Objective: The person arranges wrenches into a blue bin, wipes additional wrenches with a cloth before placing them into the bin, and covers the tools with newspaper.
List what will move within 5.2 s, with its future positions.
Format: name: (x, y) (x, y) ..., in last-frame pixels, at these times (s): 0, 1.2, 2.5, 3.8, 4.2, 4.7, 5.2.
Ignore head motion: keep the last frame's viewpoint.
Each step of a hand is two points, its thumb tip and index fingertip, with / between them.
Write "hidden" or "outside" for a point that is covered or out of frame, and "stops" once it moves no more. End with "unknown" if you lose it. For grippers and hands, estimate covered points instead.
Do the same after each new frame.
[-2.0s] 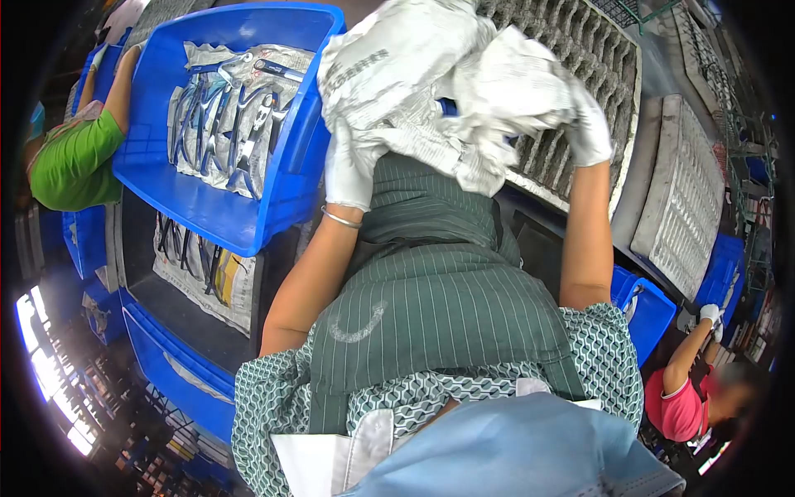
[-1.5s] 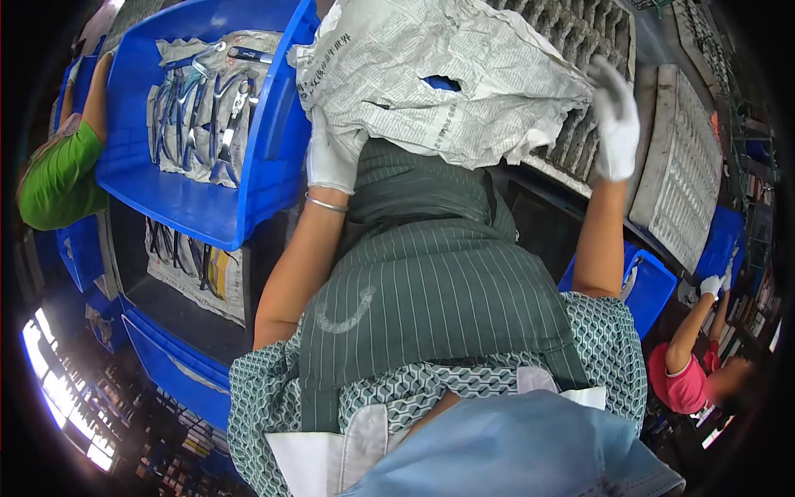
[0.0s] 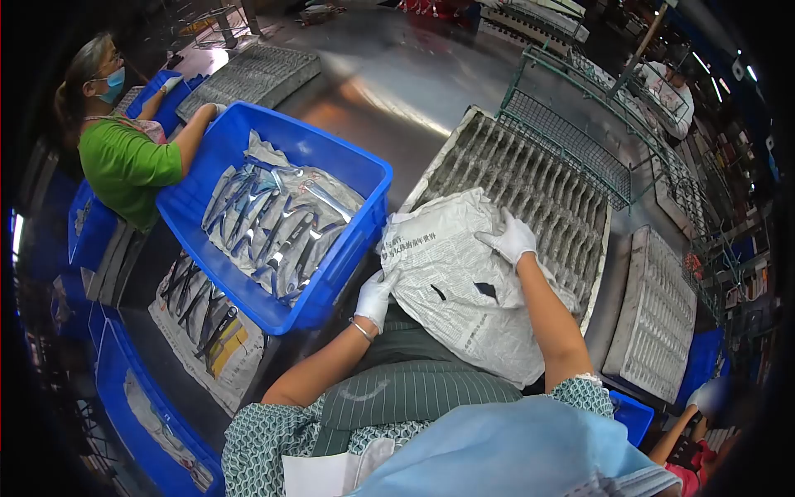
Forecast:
crumpled newspaper sheet with a hole: (470, 283) (480, 304) (468, 302) (407, 255) (363, 222) (280, 211) (277, 218)
left hand: (399, 270)/(402, 267) (445, 265)/(467, 232) (378, 274)/(393, 250) (198, 229)/(193, 202) (360, 151)/(351, 140) (212, 158)/(218, 164) (197, 206)/(189, 217)
right hand: (478, 238)/(507, 208) (486, 275)/(492, 257) (530, 267)/(505, 244) (508, 161)/(501, 163) (354, 99)/(352, 91) (264, 188)/(241, 166) (336, 234)/(300, 226)

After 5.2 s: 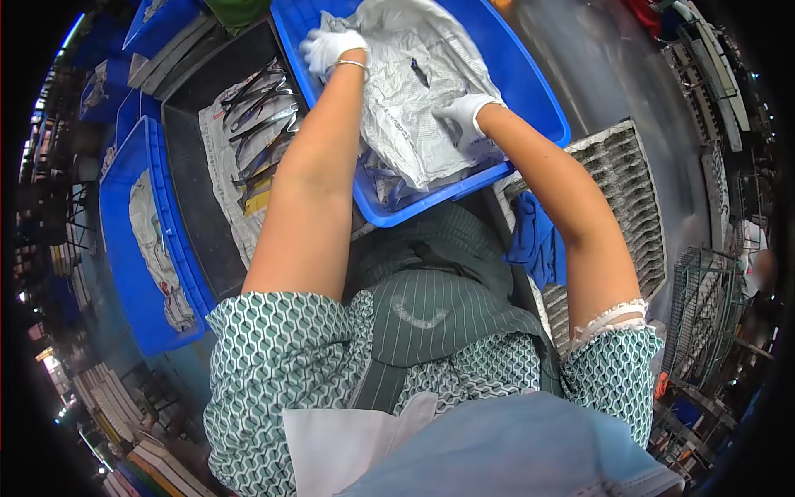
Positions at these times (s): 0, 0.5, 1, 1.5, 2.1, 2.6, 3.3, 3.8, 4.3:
crumpled newspaper sheet with a hole: (420, 93) (410, 82) (410, 89) (401, 86) (406, 96) (408, 95) (412, 101) (416, 99) (419, 112)
left hand: (328, 31)/(310, 37) (436, 117)/(432, 90) (384, 22)/(361, 12) outside (428, 15)/outside outside/(357, 6) outside outside (452, 66)/(443, 54)
right hand: (471, 148)/(435, 113) (451, 114)/(438, 100) (447, 128)/(423, 75) (449, 127)/(417, 77) (446, 128)/(413, 80) (447, 129)/(416, 83) (446, 127)/(417, 83) (445, 127)/(419, 82) (441, 124)/(412, 81)

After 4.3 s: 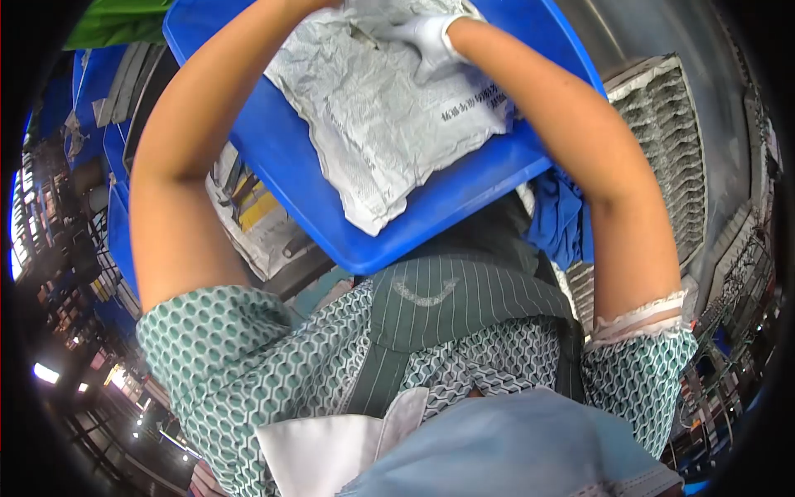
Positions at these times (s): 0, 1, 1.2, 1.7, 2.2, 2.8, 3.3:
crumpled newspaper sheet with a hole: (385, 81) (382, 66) (382, 60) (381, 59) (385, 56) (396, 57) (368, 37)
left hand: (410, 12)/outside (427, 133)/(421, 107) (429, 131)/(419, 108) (434, 129)/(419, 106) (439, 128)/(418, 105) (437, 133)/(422, 105) (435, 153)/(425, 124)
right hand: (421, 85)/(370, 35) (438, 57)/(458, 52) (471, 111)/(472, 68) (477, 93)/(477, 65) (482, 111)/(484, 104) (485, 45)/(483, 28) (413, 26)/outside

